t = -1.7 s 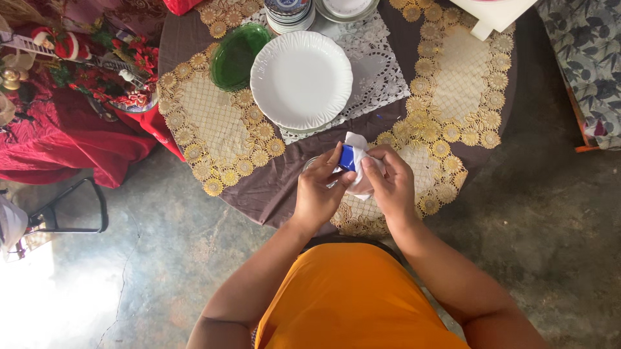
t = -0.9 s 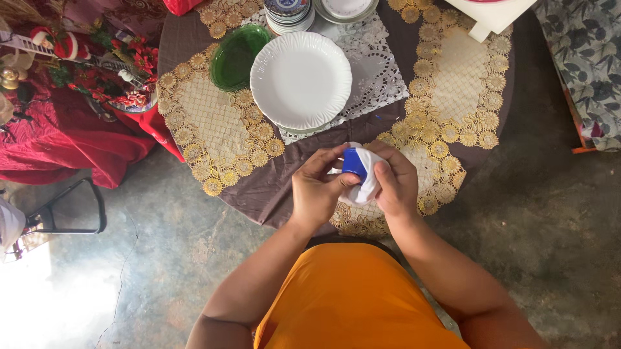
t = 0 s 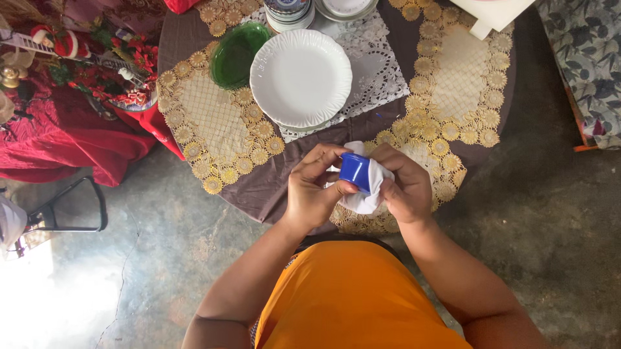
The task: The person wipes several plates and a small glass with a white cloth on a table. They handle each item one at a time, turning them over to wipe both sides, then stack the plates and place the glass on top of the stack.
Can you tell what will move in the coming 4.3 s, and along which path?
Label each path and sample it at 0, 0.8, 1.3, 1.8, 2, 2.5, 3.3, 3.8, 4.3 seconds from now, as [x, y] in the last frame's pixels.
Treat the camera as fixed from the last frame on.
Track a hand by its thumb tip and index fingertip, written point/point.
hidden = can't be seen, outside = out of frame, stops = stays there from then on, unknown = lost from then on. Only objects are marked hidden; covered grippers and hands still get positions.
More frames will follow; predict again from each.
small blue cup: [355, 171] [348, 151] [339, 148] [338, 160] [343, 170] [337, 155] [342, 157] [345, 160] [357, 166]
white cloth: [369, 189] [361, 182] [356, 158] [384, 167] [357, 161] [356, 206] [347, 204] [371, 185] [369, 192]
left hand: [359, 188]/[352, 152] [339, 160]/[340, 138] [340, 164]/[339, 139] [311, 151]/[338, 154] [322, 155]/[348, 163] [323, 157]/[336, 136] [335, 161]/[343, 138] [321, 151]/[345, 153] [354, 176]/[360, 156]
right hand: [382, 184]/[372, 172] [362, 167]/[365, 162] [350, 174]/[357, 136] [400, 156]/[412, 143] [357, 178]/[359, 162] [361, 187]/[361, 159] [352, 186]/[352, 167] [401, 158]/[395, 133] [368, 174]/[372, 159]

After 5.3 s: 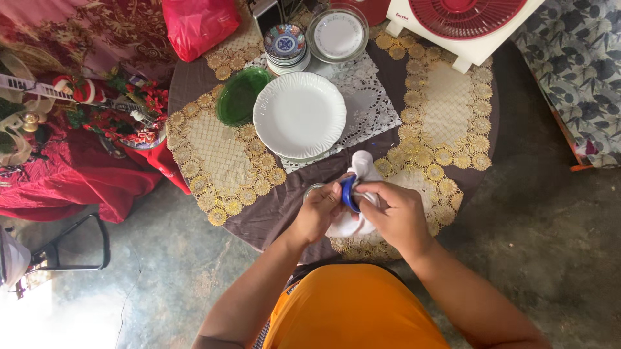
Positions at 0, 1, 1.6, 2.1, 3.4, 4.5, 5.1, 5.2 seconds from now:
small blue cup: [349, 193] [345, 187] [347, 187] [352, 190] [339, 177] [338, 177] [351, 189] [354, 191]
white cloth: [356, 206] [348, 221] [355, 220] [352, 228] [350, 184] [343, 190] [360, 203] [360, 210]
left hand: [336, 183]/[357, 177] [341, 188]/[344, 167] [341, 188]/[347, 169] [339, 185]/[344, 181] [344, 191]/[352, 189] [337, 188]/[341, 184] [350, 201]/[345, 205] [354, 201]/[347, 205]
right hand: [360, 199]/[359, 187] [359, 202]/[357, 191] [365, 188]/[362, 179] [361, 204]/[360, 190] [353, 195]/[351, 171] [340, 199]/[350, 188] [356, 179]/[363, 179] [356, 177]/[364, 177]

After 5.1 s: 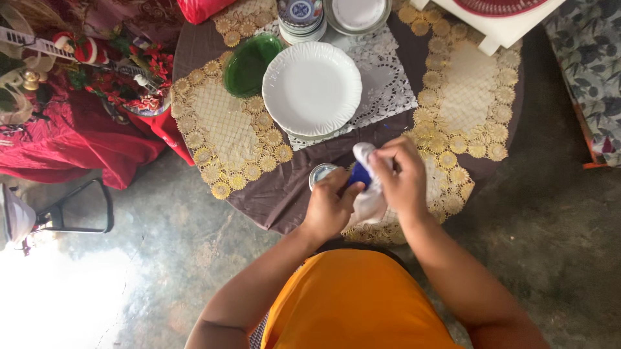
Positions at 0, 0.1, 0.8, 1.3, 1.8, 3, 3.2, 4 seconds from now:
small blue cup: [359, 175] [363, 178] [355, 183] [325, 124] [314, 100] [306, 95] stops
white cloth: [370, 192] [369, 199] [370, 197] [394, 216] [445, 226] [315, 200] [317, 205] [343, 201]
small clear glass: [324, 179] [324, 179] [324, 179] [324, 179] [324, 179] [306, 181] [306, 181] [333, 178]
left hand: [359, 189]/[353, 192] [363, 189]/[355, 193] [362, 192]/[360, 189] [333, 138]/[329, 132] [318, 113]/[317, 113] [302, 193]/[297, 191] [301, 193]/[298, 182] [330, 186]/[321, 166]
right hand: [366, 166]/[374, 167] [367, 164]/[375, 165] [368, 177]/[372, 172] [419, 188]/[415, 190] [488, 212]/[486, 213] [323, 184]/[325, 168] [322, 185]/[329, 174] [351, 180]/[347, 177]

